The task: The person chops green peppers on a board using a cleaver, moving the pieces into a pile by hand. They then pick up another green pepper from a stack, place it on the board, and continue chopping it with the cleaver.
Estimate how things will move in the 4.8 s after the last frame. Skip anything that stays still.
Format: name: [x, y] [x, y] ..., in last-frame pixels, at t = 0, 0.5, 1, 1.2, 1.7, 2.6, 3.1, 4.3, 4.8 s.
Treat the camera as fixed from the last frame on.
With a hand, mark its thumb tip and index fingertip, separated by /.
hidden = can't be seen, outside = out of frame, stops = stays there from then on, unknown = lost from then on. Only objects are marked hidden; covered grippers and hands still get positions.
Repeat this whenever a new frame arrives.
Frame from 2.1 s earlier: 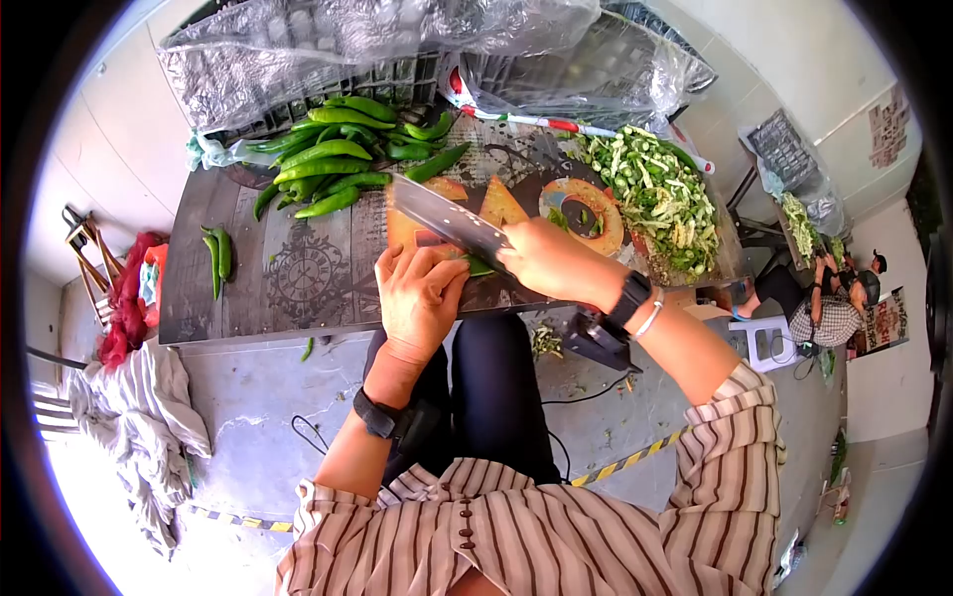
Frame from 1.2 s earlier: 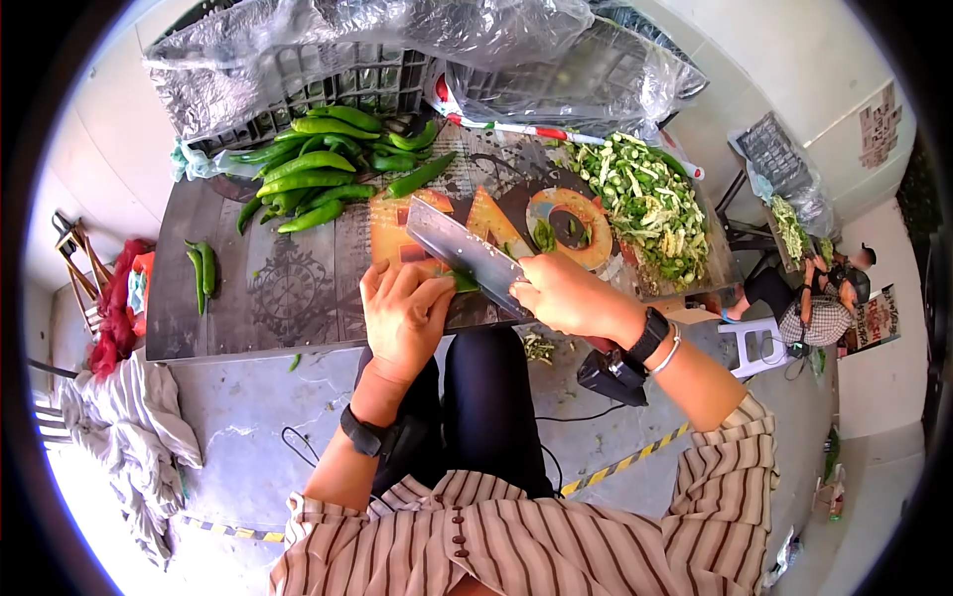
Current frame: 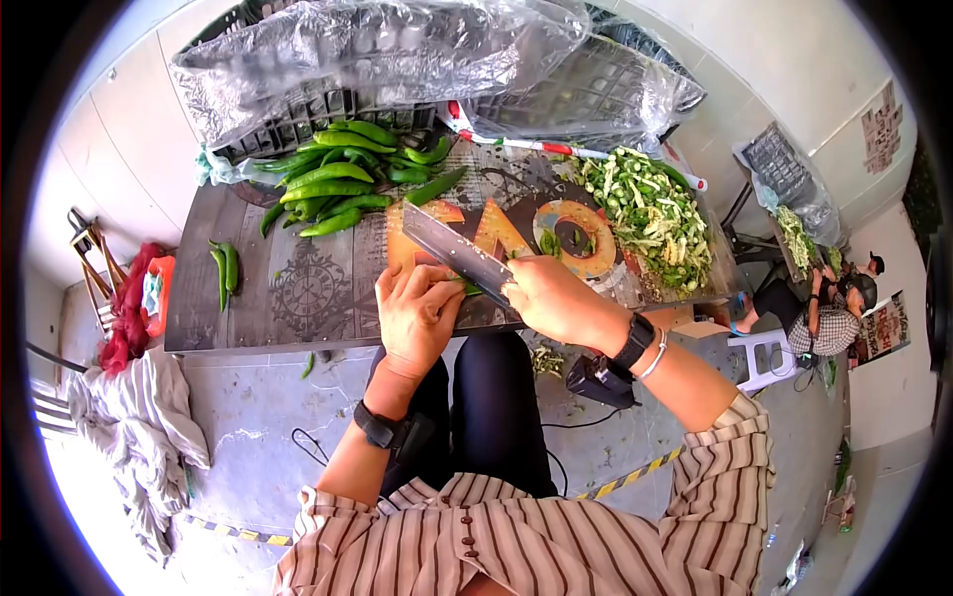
steel cleaver with red handle: [465, 253] [463, 254] [463, 250] [441, 239] [470, 255] [476, 265] [454, 274] [478, 264] [483, 231]
right hand: [504, 289]/[514, 289] [506, 286]/[515, 285] [506, 277]/[520, 281] [477, 268]/[493, 266] [509, 288]/[524, 291] [517, 303]/[528, 302] [510, 317]/[512, 314] [529, 304]/[528, 305] [515, 268]/[522, 267]

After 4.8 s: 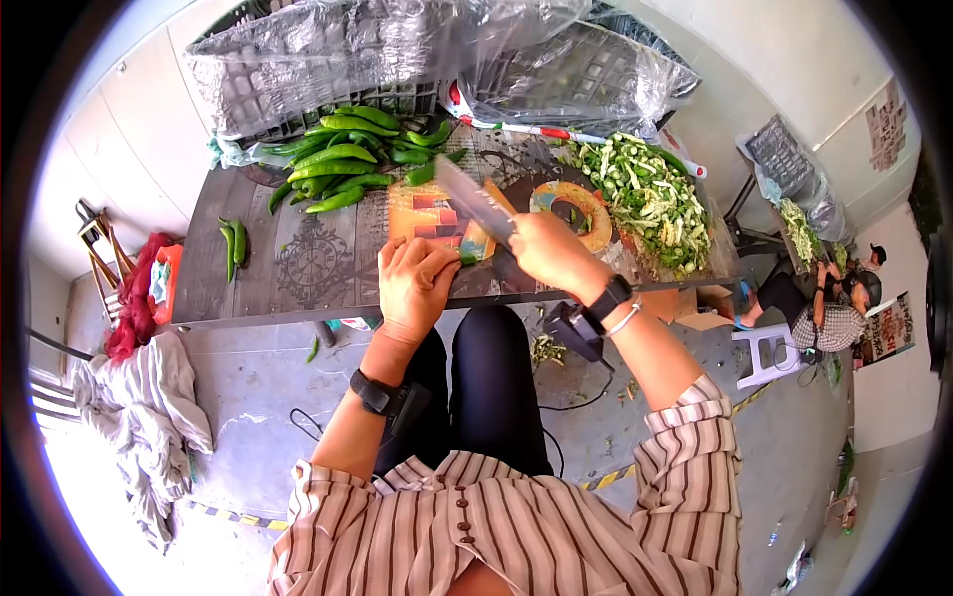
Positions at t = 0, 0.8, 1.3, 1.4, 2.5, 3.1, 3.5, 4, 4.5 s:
steel cleaver with red handle: [479, 206] [477, 210] [455, 220] [454, 222] stops
right hand: [509, 240]/[517, 240] [513, 248]/[525, 256] [491, 253]/[508, 255] [490, 254]/[506, 256] [487, 250]/[504, 253] [484, 253]/[501, 251] [485, 249]/[497, 251] [487, 250]/[501, 256] [486, 255]/[503, 259]

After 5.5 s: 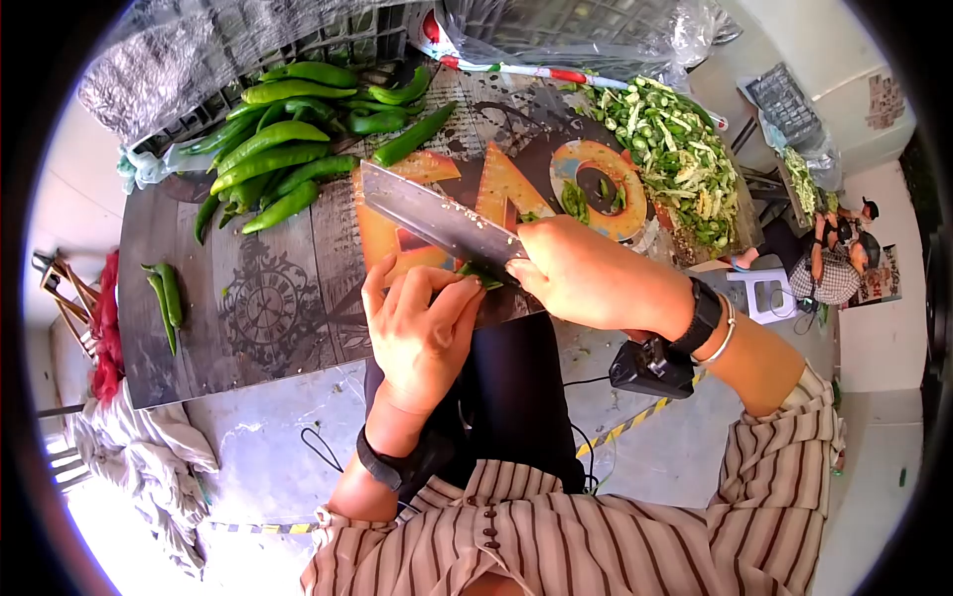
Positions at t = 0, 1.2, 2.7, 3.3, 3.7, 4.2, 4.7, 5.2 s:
steel cleaver with red handle: [445, 222] [484, 244] [608, 197] [484, 224] [470, 231] [461, 236] [457, 231] [443, 214]
cut green pepper piece: [479, 276] [482, 278] [488, 286] [476, 295] [476, 290] stops
left hand: [473, 290]/[471, 288] [471, 292]/[467, 290] [485, 297]/[476, 277] [481, 326]/[461, 286] [473, 315]/[461, 294] [468, 309]/[463, 300] stops
right hand: [511, 271]/[532, 269] [544, 293]/[561, 290] [627, 245]/[619, 251] [546, 285]/[562, 284] [534, 282]/[557, 278] [527, 280]/[552, 279] [517, 270]/[546, 269] [503, 264]/[531, 265]

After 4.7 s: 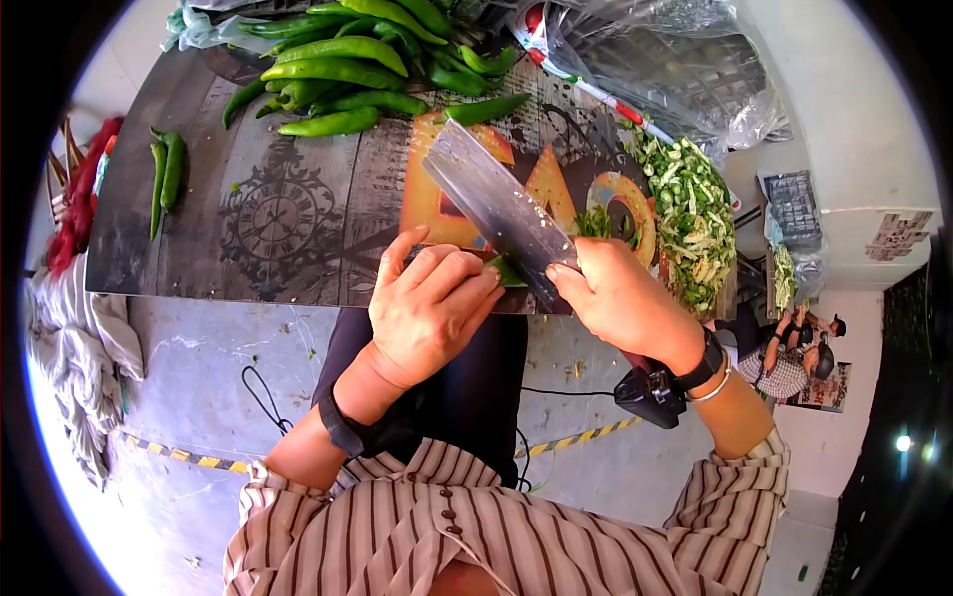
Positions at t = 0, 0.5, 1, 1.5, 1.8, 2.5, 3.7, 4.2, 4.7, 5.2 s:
steel cleaver with red handle: [505, 215] [497, 193] [531, 183] [520, 204] [508, 212] [503, 210] [502, 208] [502, 209] [503, 208] [497, 197]

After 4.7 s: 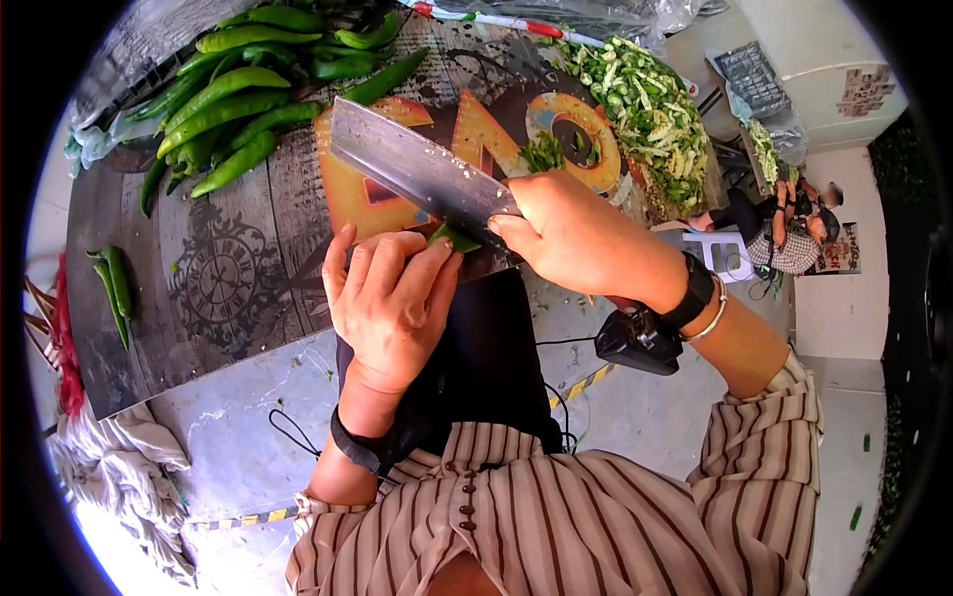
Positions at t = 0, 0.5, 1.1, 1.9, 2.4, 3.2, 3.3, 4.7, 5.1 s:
steel cleaver with red handle: [427, 174] [418, 166] [400, 162] [428, 171] [615, 113] [571, 157] [554, 158] [451, 174] [435, 184]
cut green pepper piece: [454, 238] [453, 239] [452, 244] [459, 247] [462, 250] [448, 264] [447, 265] [450, 252] [448, 251]
left hand: [444, 256]/[444, 247] [444, 259]/[442, 251] [442, 261]/[440, 250] [442, 263]/[438, 256] [444, 264]/[439, 252] [444, 300]/[425, 251] [436, 303]/[416, 255] [431, 283]/[443, 263] [436, 277]/[443, 266]
right hand: [498, 226]/[516, 222] [481, 223]/[511, 220] [461, 212]/[493, 208] [483, 222]/[506, 214] [623, 156]/[611, 157] [591, 210]/[584, 218] [578, 215]/[573, 222] [518, 240]/[538, 241] [510, 244]/[531, 239]

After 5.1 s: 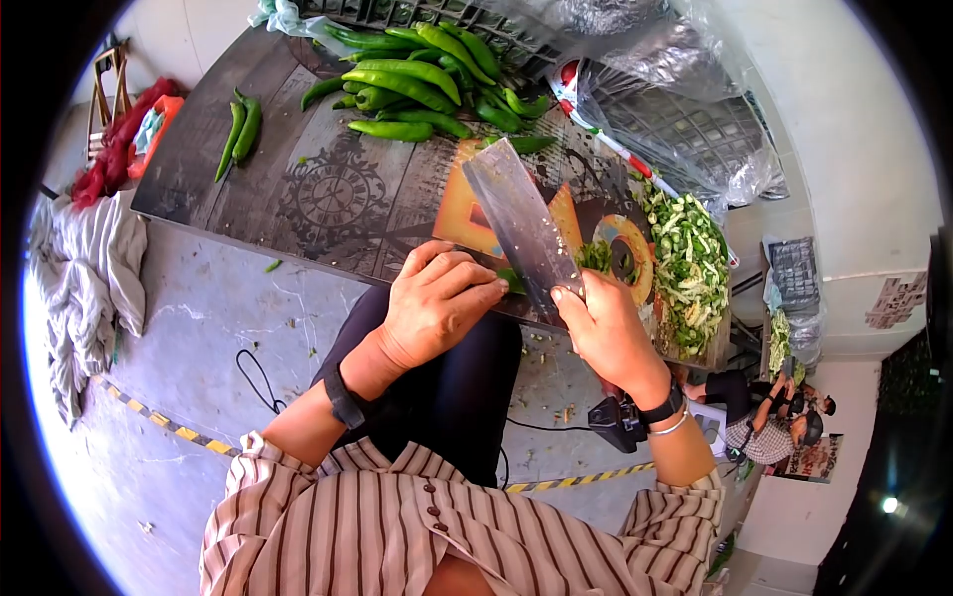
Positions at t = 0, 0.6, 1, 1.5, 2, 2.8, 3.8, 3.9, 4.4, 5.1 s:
steel cleaver with red handle: [526, 231] [531, 230] [526, 232] [518, 230] [515, 228] [514, 226] [517, 228] [516, 229] [524, 227] [596, 306]
left hand: [489, 295]/[502, 287] [490, 296]/[502, 288] [490, 297]/[503, 287] [491, 297]/[502, 286] [490, 296]/[502, 286] [489, 294]/[501, 283] [490, 293]/[505, 283] [490, 291]/[505, 282] [492, 291]/[504, 285] [495, 286]/[505, 264]
right hand: [555, 296]/[568, 302] [561, 296]/[575, 306] [557, 297]/[572, 305] [555, 287]/[570, 298] [552, 285]/[567, 297] [549, 281]/[567, 296] [545, 283]/[562, 297] [545, 282]/[561, 297] [545, 286]/[560, 297] [591, 341]/[580, 353]

